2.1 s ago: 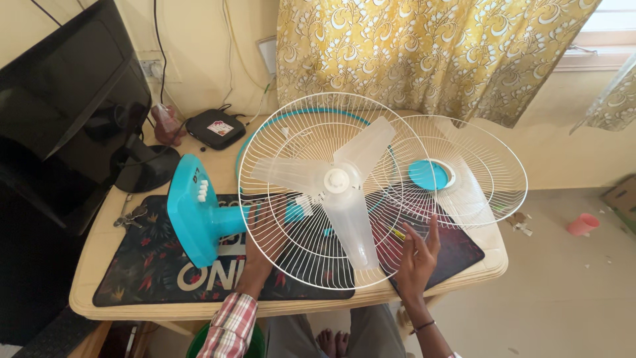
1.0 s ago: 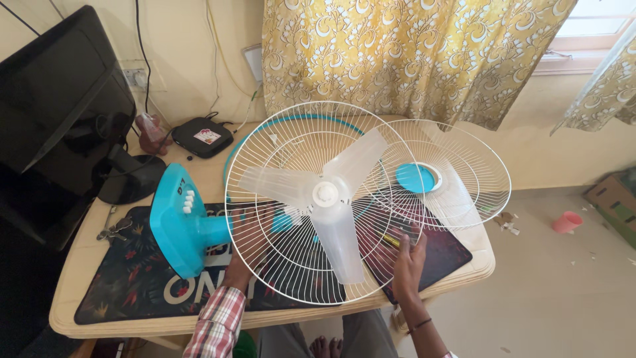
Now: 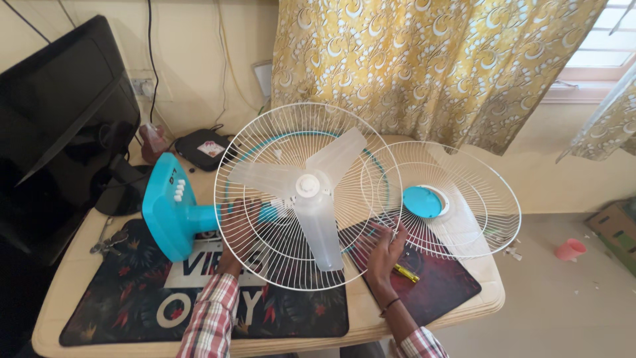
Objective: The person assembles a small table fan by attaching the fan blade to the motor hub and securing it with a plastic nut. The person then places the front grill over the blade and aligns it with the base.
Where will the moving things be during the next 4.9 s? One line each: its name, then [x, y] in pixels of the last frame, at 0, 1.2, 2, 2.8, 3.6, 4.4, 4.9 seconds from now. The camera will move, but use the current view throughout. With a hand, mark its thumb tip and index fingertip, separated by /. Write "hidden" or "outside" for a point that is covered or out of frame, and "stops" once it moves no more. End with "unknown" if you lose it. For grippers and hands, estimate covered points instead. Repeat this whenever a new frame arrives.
round teal plastic cap: [422, 202] [422, 202] [422, 194] [415, 193] [346, 251] [291, 266] [248, 266]
left hand: [266, 226]/[257, 201] [302, 280]/[298, 270] [336, 256]/[328, 242] [333, 259]/[328, 246] [297, 262]/[309, 249] [279, 269]/[273, 256] [225, 267]/[226, 259]
right hand: [389, 229]/[394, 219] [400, 269]/[405, 257] [416, 205]/[419, 201] [423, 196]/[425, 196] [358, 280]/[357, 275] [408, 263]/[420, 250] [375, 251]/[386, 240]

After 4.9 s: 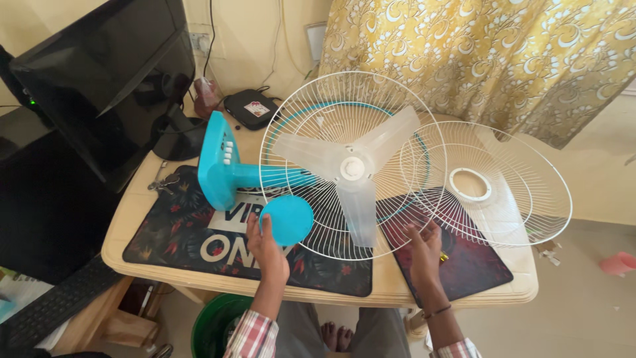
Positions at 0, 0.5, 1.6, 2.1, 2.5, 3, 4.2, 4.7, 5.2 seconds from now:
teal table fan with blades and rear grill: [326, 173] [327, 170] [337, 110] [335, 106] [335, 105] [347, 120] stops
round teal plastic cap: [286, 220] [294, 193] [308, 139] [308, 134] [307, 138] [304, 165] [311, 201] stops
small white plastic clip: hidden hidden [362, 224] [362, 224] [362, 224] [362, 224] [366, 229] [391, 204] [397, 200]
left hand: [266, 217]/[266, 211] [275, 189]/[280, 187] [293, 135]/[292, 135] [294, 131]/[291, 132] [293, 134]/[292, 136] [291, 159]/[293, 161] [297, 208]/[286, 199] stops
right hand: [411, 227]/[423, 219] [419, 215]/[416, 211] [422, 144]/[422, 145] [406, 144]/[423, 137] [408, 159]/[421, 151] [429, 228]/[429, 224] [361, 230]/[365, 221] [393, 205]/[396, 203] [397, 193]/[399, 192]

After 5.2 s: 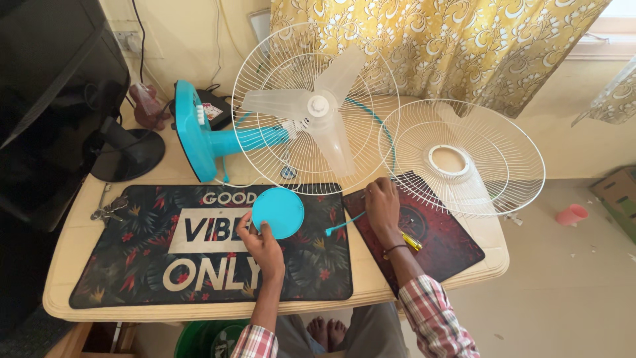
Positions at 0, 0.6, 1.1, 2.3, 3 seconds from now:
round teal plastic cap: [277, 213] [277, 213] [278, 212] [283, 211] [306, 217]
white wire front grill: [453, 159] [453, 159] [453, 159] [483, 173] [350, 194]
left hand: [263, 222]/[250, 213] [264, 223]/[250, 215] [266, 221]/[252, 213] [271, 217]/[257, 206] [289, 221]/[281, 206]
right hand: [366, 190]/[369, 189] [351, 225]/[354, 225] [425, 213]/[441, 198] [450, 237]/[457, 232] [367, 305]/[369, 302]

